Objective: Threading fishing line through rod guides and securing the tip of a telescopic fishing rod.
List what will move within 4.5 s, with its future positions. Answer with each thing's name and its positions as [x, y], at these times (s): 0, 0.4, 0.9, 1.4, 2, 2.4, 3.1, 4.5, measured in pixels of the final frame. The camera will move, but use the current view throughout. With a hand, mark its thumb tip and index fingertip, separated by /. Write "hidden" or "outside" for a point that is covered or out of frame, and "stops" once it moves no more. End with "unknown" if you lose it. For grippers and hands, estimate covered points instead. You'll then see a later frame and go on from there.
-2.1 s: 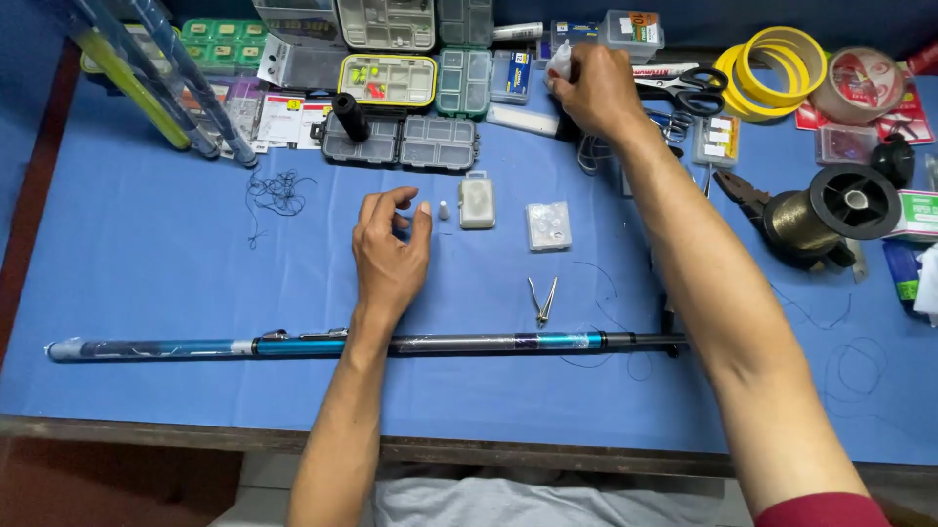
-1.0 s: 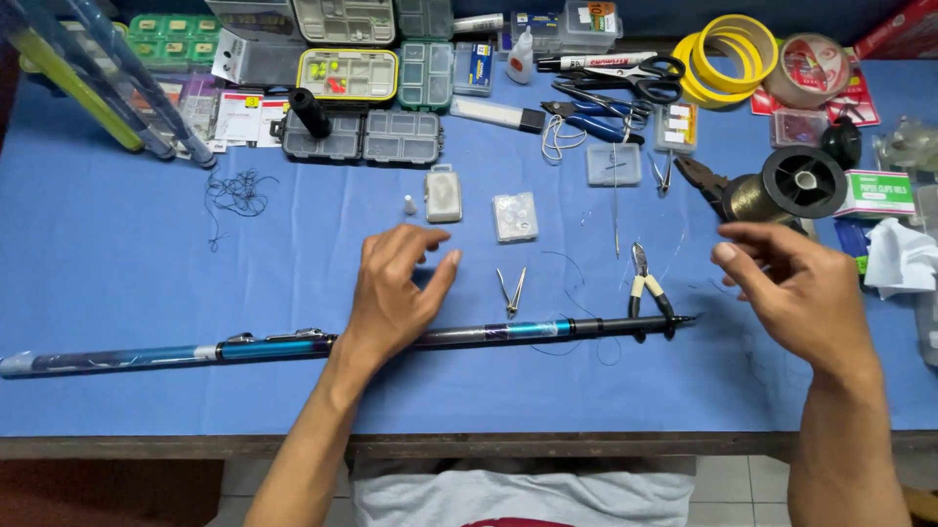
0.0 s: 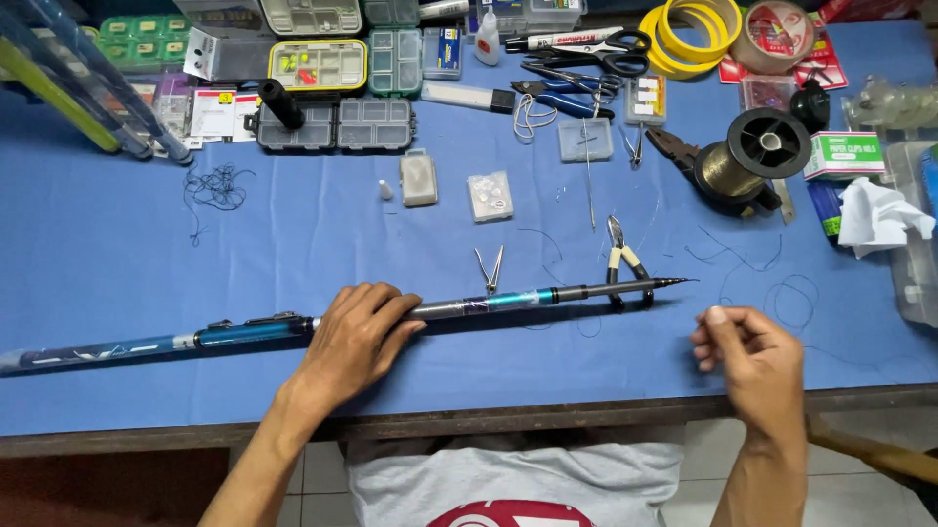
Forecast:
blue and grey telescopic fishing rod: [340, 321] [353, 316] [361, 341] [476, 369] [503, 387] [515, 395] [498, 380] [505, 386]
left hand: [420, 323]/[415, 302] [417, 317]/[427, 299] [422, 340]/[430, 317] [439, 432]/[435, 401] [448, 501]/[417, 497] [483, 513]/[450, 505] [537, 246]/[556, 267] [545, 290]/[556, 285]
right hand: [710, 314]/[698, 322] [656, 288]/[630, 286] [648, 258]/[624, 252] [615, 253]/[596, 262] [609, 226]/[593, 244] [601, 230]/[583, 250] [577, 223]/[560, 243] [568, 235]/[558, 244]

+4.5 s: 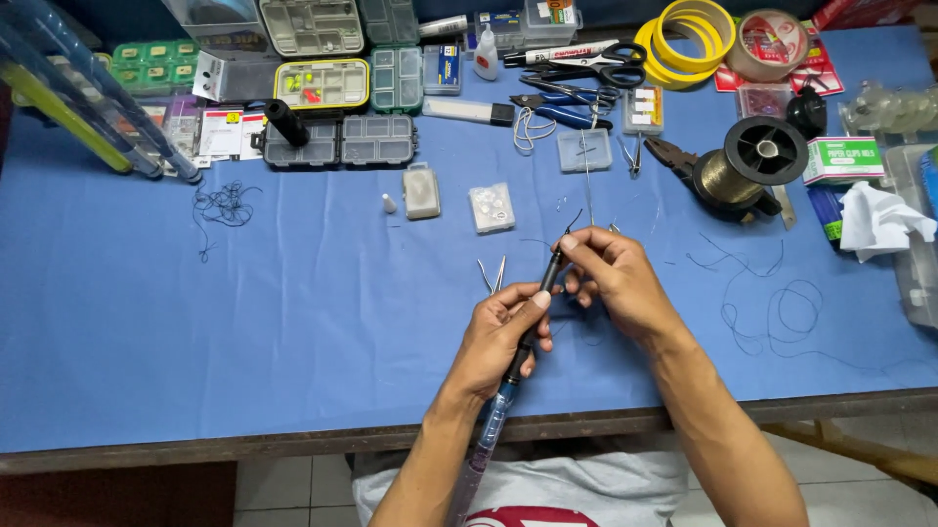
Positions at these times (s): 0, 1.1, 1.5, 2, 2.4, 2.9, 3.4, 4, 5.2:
blue and grey telescopic fishing rod: [506, 392] [493, 392] [476, 389] [479, 389] [480, 389] [478, 391] [478, 391] [479, 388] [450, 377]
silver nail clipper: [630, 157] [630, 157] [631, 155] [614, 173] [590, 188] [579, 188] [577, 189] [578, 189] [522, 209]
left hand: [544, 296]/[555, 291] [526, 297]/[541, 295] [506, 289]/[520, 287] [509, 291]/[524, 291] [510, 292]/[525, 292] [509, 292]/[524, 292] [509, 293]/[524, 293] [510, 293]/[525, 293] [475, 275]/[490, 273]
right hand: [565, 240]/[556, 249] [643, 151]/[645, 141] [629, 165]/[635, 152] [613, 166]/[615, 176] [585, 187]/[598, 149] [577, 201]/[585, 172] [577, 201]/[584, 174] [578, 197]/[584, 174] [518, 215]/[524, 202]

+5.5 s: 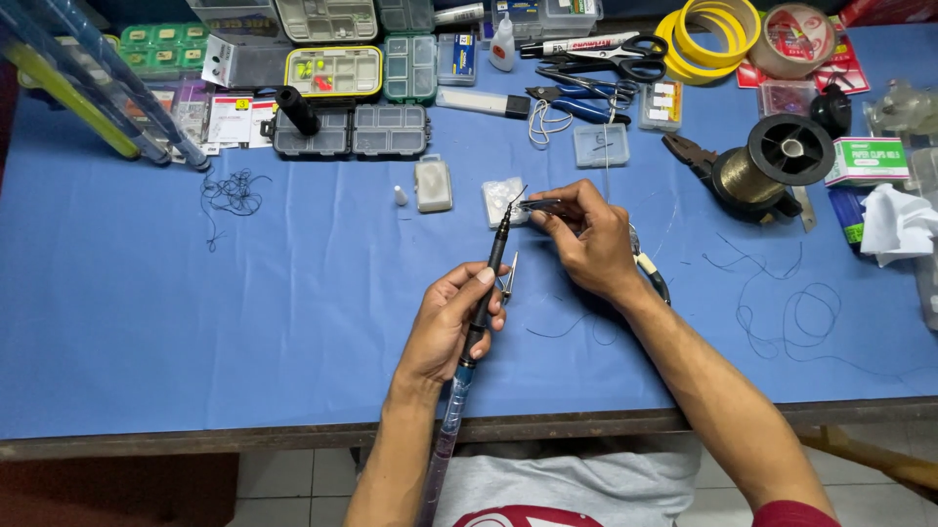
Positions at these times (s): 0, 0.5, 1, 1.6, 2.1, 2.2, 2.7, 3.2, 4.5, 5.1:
blue and grey telescopic fishing rod: [463, 375] [465, 375] [470, 379] [504, 386] stops
silver nail clipper: [544, 205] [544, 205] [566, 205] [609, 270] [593, 285] stops
left hand: [490, 271]/[505, 269] [491, 272]/[506, 269] [500, 275]/[519, 260] [539, 285]/[556, 279] [542, 292]/[554, 287] stops
right hand: [536, 212]/[541, 199] [535, 212]/[542, 200] [563, 213]/[570, 198] [602, 281]/[620, 265] [584, 292]/[603, 280] stops

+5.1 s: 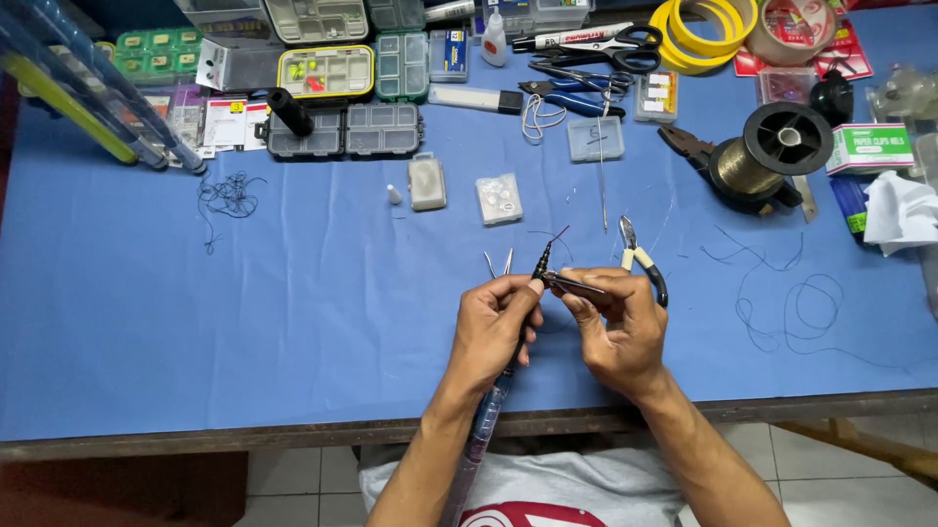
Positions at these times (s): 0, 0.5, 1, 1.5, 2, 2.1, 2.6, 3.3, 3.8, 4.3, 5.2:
silver nail clipper: [576, 285] [576, 286] [576, 284] [610, 269] [624, 254] [635, 244] [648, 175] stops
long looped black fishing line: [806, 307] [806, 307] [806, 307] [806, 307] [806, 307] [806, 307] [806, 307] [806, 307] [806, 307] [806, 307] [768, 303]
left hand: [539, 287]/[549, 285] [537, 286]/[548, 288] [537, 286]/[548, 288] [529, 281]/[552, 285] [522, 281]/[554, 286] [522, 282]/[554, 285] [534, 298]/[552, 283] [555, 305]/[553, 289] [555, 302]/[554, 290] [537, 284]/[546, 283] [555, 295]/[563, 292]
right hand: [574, 293]/[589, 282] [569, 294]/[587, 284] [566, 294]/[586, 281] [598, 285]/[625, 265] [611, 271]/[644, 250] [618, 259]/[653, 236] [640, 167]/[651, 176] [625, 242]/[626, 249] [577, 326]/[572, 336] [616, 297]/[612, 298] [761, 257]/[766, 254]

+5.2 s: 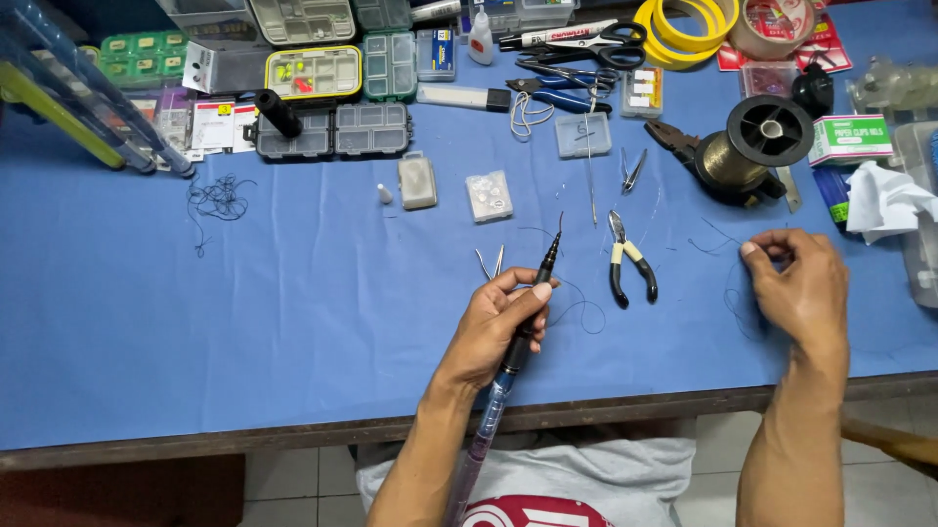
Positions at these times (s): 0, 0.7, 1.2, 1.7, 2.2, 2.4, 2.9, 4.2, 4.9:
long looped black fishing line: [756, 293] [767, 298] [765, 298] [769, 297] [775, 296] [775, 296] [763, 298] hidden [762, 288]
left hand: [548, 289]/[556, 286] [558, 298]/[568, 297] [559, 304]/[570, 306] [552, 301]/[565, 306] [548, 298]/[562, 303] [550, 299]/[564, 305] [550, 301]/[566, 298] [554, 296]/[565, 293] [538, 284]/[554, 275]
right hand: [749, 248]/[754, 245] [606, 308]/[599, 304] [593, 297]/[586, 295] [636, 288]/[629, 292] [659, 281]/[651, 285] [649, 284]/[643, 268] [588, 282]/[556, 274] unknown

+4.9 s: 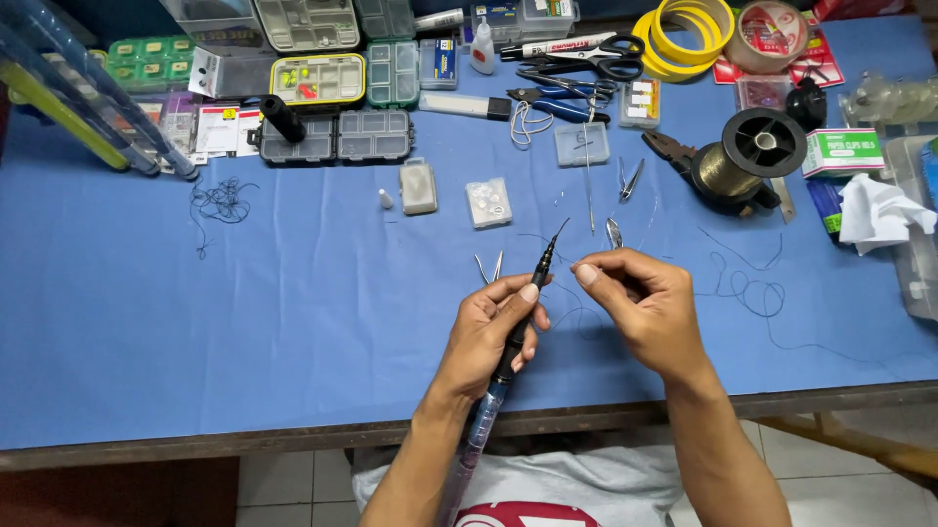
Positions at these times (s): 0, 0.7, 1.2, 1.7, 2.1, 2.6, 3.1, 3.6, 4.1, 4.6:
left hand: [535, 289]/[551, 280] [541, 299]/[524, 264] [543, 308]/[531, 271] [545, 308]/[531, 270] [545, 310]/[537, 277] [542, 306]/[536, 272] [529, 296]/[541, 282] [526, 280]/[542, 299] stops
right hand: [576, 267]/[572, 269] [576, 287]/[566, 247] [573, 293]/[561, 263] [575, 291]/[562, 264] [573, 292]/[562, 267] [577, 296]/[570, 269] [578, 297]/[567, 264] [566, 306]/[555, 262] [564, 313]/[553, 255] [562, 327]/[557, 251]

